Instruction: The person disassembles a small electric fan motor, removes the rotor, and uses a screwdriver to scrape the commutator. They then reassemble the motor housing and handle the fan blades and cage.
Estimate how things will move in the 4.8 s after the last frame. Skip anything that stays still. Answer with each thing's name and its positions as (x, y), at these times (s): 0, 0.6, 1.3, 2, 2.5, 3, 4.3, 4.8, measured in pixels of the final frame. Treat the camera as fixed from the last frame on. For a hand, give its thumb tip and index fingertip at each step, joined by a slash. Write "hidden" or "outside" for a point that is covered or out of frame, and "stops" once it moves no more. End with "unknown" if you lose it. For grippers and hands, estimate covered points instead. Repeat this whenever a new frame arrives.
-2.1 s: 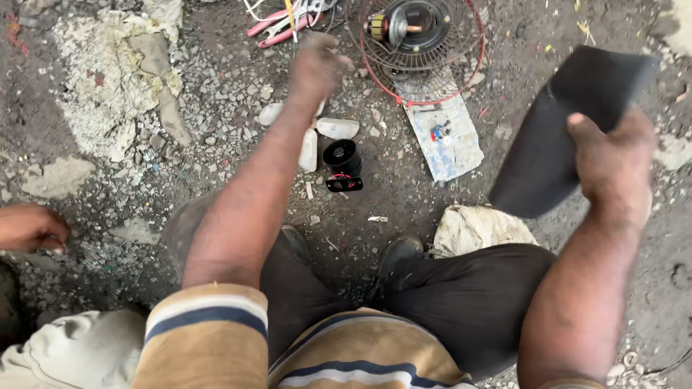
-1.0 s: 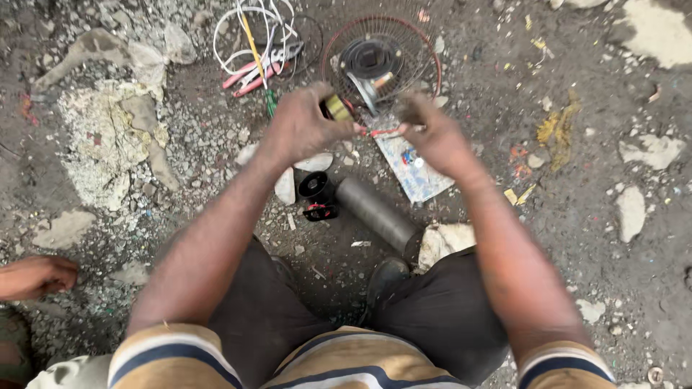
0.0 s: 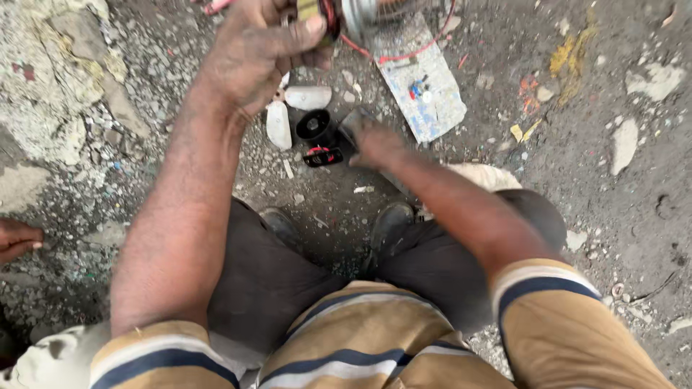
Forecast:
dark sandpaper sheet: (362, 135) (397, 90) (385, 149) (396, 103) (399, 114) (404, 89) (387, 61) (381, 86)
motor rotor with yellow core and shaft: (311, 13) (315, 73) (354, 129) (339, 69) (352, 52) (352, 67) (335, 42) (350, 43)
round metal motor end cap: (359, 15) (334, 95) (359, 157) (374, 66) (379, 67) (373, 84) (358, 53) (372, 56)
left hand: (320, 28)/outside (341, 26)/(354, 29) (393, 112)/(375, 124) (364, 33)/(354, 55) (375, 34)/(360, 46) (373, 54)/(366, 39) (353, 13)/(347, 32) (371, 11)/(357, 11)
right hand: (345, 162)/(350, 107) (443, 74)/(432, 37) (401, 111)/(386, 51) (399, 93)/(424, 44) (420, 82)/(414, 54) (429, 78)/(442, 48) (385, 75)/(377, 55) (379, 54)/(378, 32)

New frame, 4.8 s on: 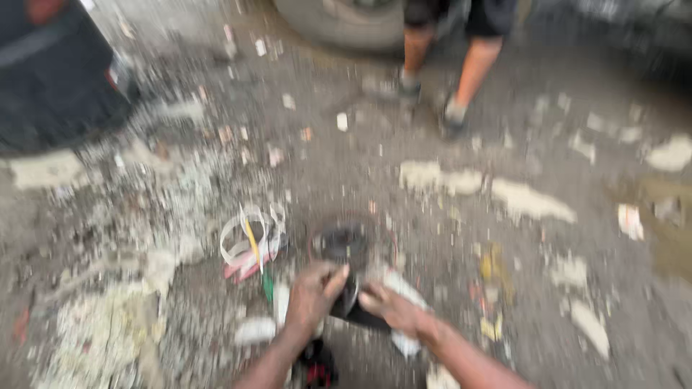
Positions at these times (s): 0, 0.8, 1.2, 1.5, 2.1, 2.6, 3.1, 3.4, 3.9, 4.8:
dark sandpaper sheet: (360, 313) (361, 280) (352, 328) (343, 303) (334, 317) (341, 330) (349, 326) (334, 277) (332, 315) (369, 310)
motor rotor with yellow core and shaft: (335, 290) (330, 295) (340, 296) (322, 307) (320, 310) (328, 310) (332, 304) (325, 303) (322, 319) (337, 298)
round metal motor end cap: (350, 295) (346, 293) (356, 294) (341, 303) (340, 305) (346, 307) (346, 301) (343, 299) (339, 309) (350, 296)
left hand: (345, 270)/(338, 271) (329, 269)/(326, 292) (352, 311)/(340, 286) (340, 330)/(339, 315) (331, 318)/(331, 292) (343, 329)/(341, 291) (339, 313)/(331, 299) (343, 323)/(340, 291) (345, 328)/(343, 312) (335, 290)/(336, 270)
right hand: (356, 293)/(354, 280) (367, 299)/(357, 286) (368, 292)/(364, 293) (356, 294)/(359, 294) (349, 301)/(352, 297) (357, 297)/(355, 286) (357, 293)/(355, 288) (364, 291)/(361, 292) (355, 306)/(357, 301) (351, 292)/(352, 297)

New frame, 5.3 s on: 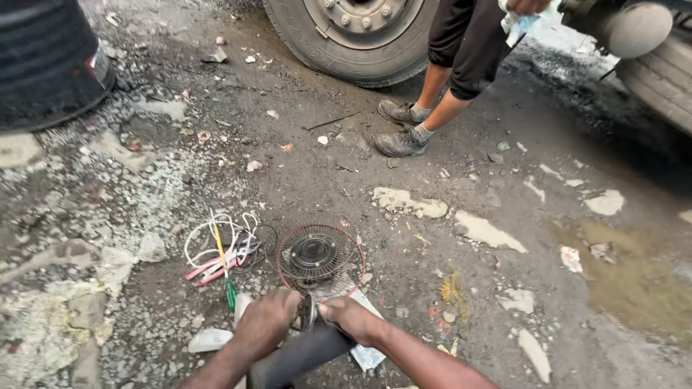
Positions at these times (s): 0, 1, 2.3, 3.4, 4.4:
dark sandpaper sheet: (303, 354) (306, 345) (319, 353) (304, 352) (301, 362)
motor rotor with yellow core and shaft: (294, 313) (297, 311) (306, 303) (307, 312) (298, 314)
round metal motor end cap: (309, 312) (315, 308) (321, 298) (323, 312) (316, 313)
left hand: (291, 314)/(292, 296) (303, 331)/(303, 297) (306, 310)/(310, 293) (301, 324)/(302, 303) (293, 331)/(296, 301)
right hand: (316, 307)/(318, 317) (322, 301)/(330, 312) (336, 297)/(335, 292) (333, 303)/(331, 316) (330, 311)/(326, 303)

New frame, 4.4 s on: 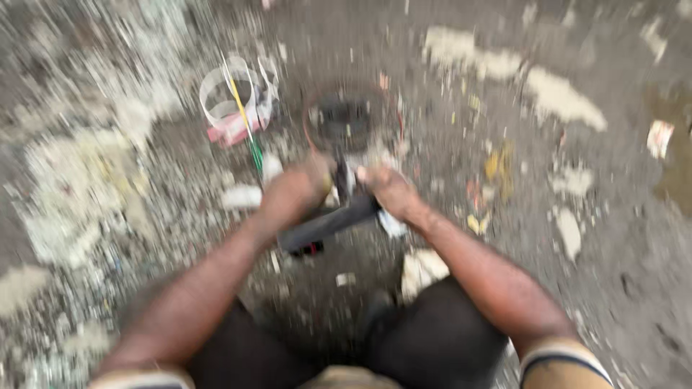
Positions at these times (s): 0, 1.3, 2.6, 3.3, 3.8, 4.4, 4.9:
dark sandpaper sheet: (330, 224) (342, 255) (346, 188) (334, 230) (340, 231) (346, 238) (348, 240)
motor rotor with yellow core and shaft: (327, 180) (325, 197) (327, 220) (338, 196) (339, 195) (327, 198) (323, 204)
round metal motor end cap: (345, 180) (346, 192) (348, 216) (353, 194) (352, 193) (347, 194) (344, 200)
left hand: (321, 196)/(324, 167) (327, 209)/(329, 184) (339, 243)/(345, 222) (338, 213)/(333, 188) (328, 202)/(332, 175) (327, 216)/(324, 198) (324, 224)/(319, 207)
right hand: (360, 180)/(357, 170) (362, 195)/(358, 189) (365, 197)/(368, 200) (362, 195)/(361, 204) (363, 188)/(361, 195) (366, 192)/(368, 190) (366, 206)/(369, 206)

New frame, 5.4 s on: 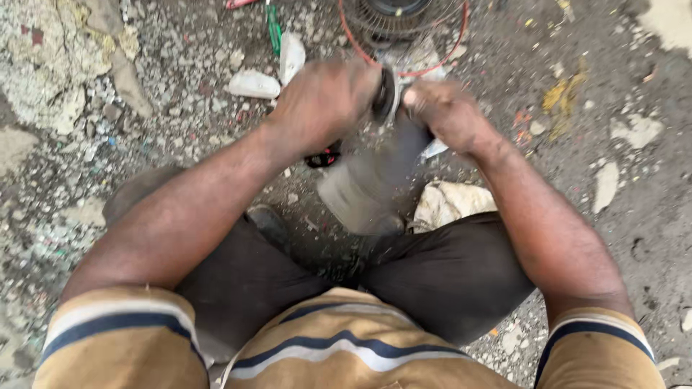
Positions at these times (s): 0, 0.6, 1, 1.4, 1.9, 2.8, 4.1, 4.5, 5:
dark sandpaper sheet: (373, 178) (351, 195) (357, 205) stops
motor rotor with yellow core and shaft: (364, 92) (337, 77) (373, 125) (391, 135) (397, 138) (351, 339) (349, 350) stops
round metal motor end cap: (387, 94) (362, 86) (403, 133) (419, 148) (428, 153) (384, 335) (383, 345) stops
left hand: (362, 102)/(362, 79) (350, 115)/(344, 93) (393, 155)/(376, 142) (407, 158)/(398, 144) (408, 165)/(400, 143) (369, 368)/(361, 333) (367, 377)/(360, 334) (367, 376)/(361, 335) (368, 370)/(360, 331)
right hand: (402, 96)/(409, 112) (372, 185)/(372, 172) (376, 181)/(388, 89) (395, 186)/(406, 112) (402, 189)/(411, 114) (369, 376)/(367, 297) (368, 381)/(357, 311) (368, 381)/(359, 312) (374, 376)/(363, 311)

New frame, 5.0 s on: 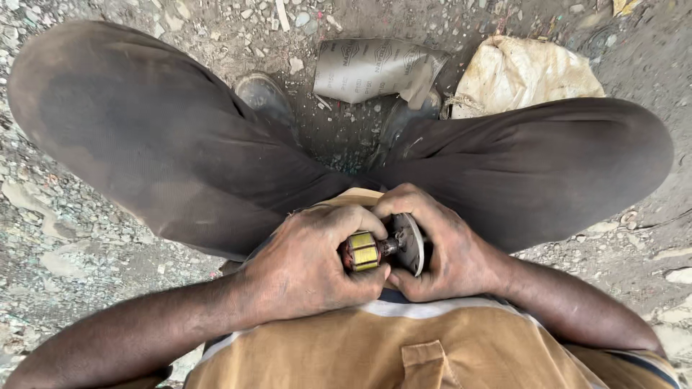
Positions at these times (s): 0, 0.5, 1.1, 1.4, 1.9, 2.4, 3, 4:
motor rotor with yellow core and shaft: (362, 251) (340, 241) (322, 219) (236, 57) outside outside outside outside
round metal motor end cap: (409, 244) (408, 241) (425, 229) (440, 183) outside outside outside outside
left hand: (383, 274)/(376, 233) (364, 269)/(371, 233) (355, 235)/(362, 221) (315, 84)/(315, 54) outside outside outside outside
right hand: (390, 274)/(380, 210) (387, 279)/(381, 208) (399, 265)/(402, 196) (449, 225)/(439, 128) outside outside outside outside

